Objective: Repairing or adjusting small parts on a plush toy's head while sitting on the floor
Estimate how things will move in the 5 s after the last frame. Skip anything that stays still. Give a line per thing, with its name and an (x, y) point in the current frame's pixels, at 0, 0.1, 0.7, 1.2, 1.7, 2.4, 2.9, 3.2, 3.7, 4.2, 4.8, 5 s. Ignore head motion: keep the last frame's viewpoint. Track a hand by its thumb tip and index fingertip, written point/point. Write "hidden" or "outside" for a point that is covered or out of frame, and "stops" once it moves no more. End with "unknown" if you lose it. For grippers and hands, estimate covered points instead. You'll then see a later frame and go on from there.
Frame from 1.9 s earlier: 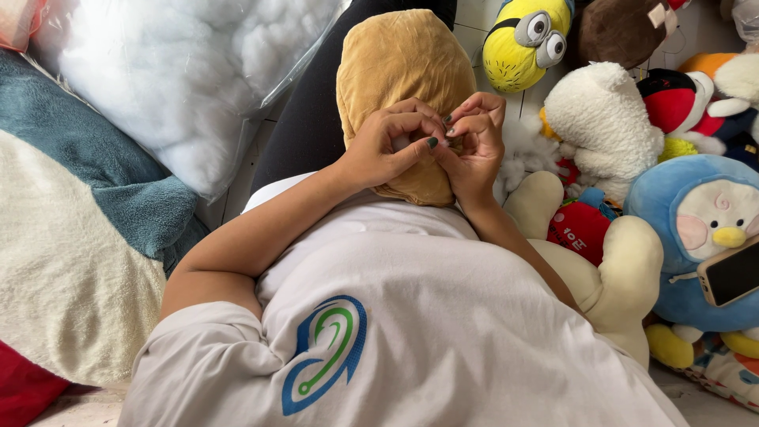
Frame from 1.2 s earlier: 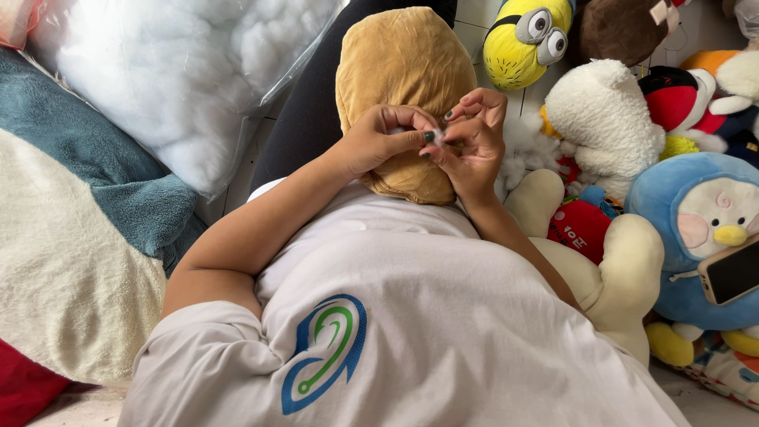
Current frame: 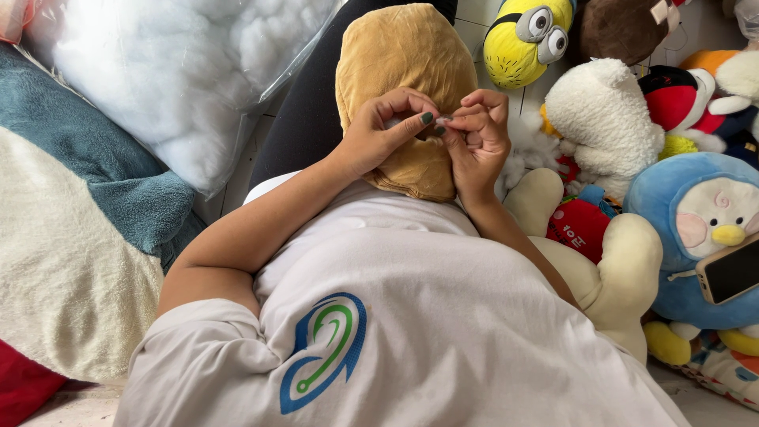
tan plush toy cover: (406, 85) (406, 85) (406, 85) (406, 85) (406, 85) (406, 85) (406, 85) (406, 85) (409, 97) stops
left hand: (435, 120)/(439, 121) (433, 118)/(436, 120) (430, 124)/(431, 126) (430, 124)/(432, 130) (428, 128)/(429, 128) (434, 124)/(440, 130) (429, 118)/(439, 132) (432, 122)/(439, 127) (423, 206)/(406, 178) (423, 206)/(412, 182) (382, 155)/(380, 134) (365, 169)/(360, 150)
right hand: (442, 122)/(447, 121) (443, 121)/(451, 124) (435, 124)/(442, 125) (435, 123)/(443, 128) (433, 125)/(439, 115) (433, 122)/(452, 131) (431, 126)/(445, 130) (433, 123)/(448, 129) (412, 149)/(416, 151) (439, 138)/(437, 133) (415, 206)/(428, 133) (412, 185)/(426, 139)

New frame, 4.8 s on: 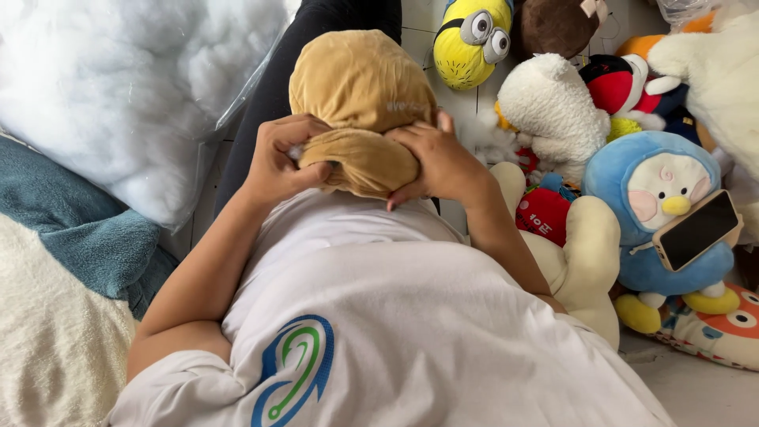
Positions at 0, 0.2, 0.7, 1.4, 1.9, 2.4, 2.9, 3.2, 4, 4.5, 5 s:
tan plush toy cover: (362, 111) (357, 114) (372, 136) (374, 116) stops
small tuft of white stuffing: hidden hidden (263, 120) (365, 144) (358, 156) (371, 151) (357, 155) (355, 152) (370, 157) (355, 158) (383, 147)
left hand: (339, 168)/(335, 148) (322, 184)/(316, 166) (299, 93)/(304, 109) (363, 153)/(388, 136) (365, 163)/(380, 128) (370, 148)/(370, 145) (371, 161)/(371, 139) (365, 159)/(370, 146) (353, 160)/(361, 154) (384, 153)/(391, 139) (370, 145)/(377, 151)
right hand: (379, 214)/(384, 142) (374, 194)/(382, 147) (372, 204)/(377, 166) (382, 166)/(380, 145) (370, 157)/(366, 147) (383, 139)/(383, 140) (366, 168)/(365, 159) (372, 161)/(369, 156) (378, 155)/(375, 149) (376, 154)/(377, 156) (402, 136)/(401, 150)

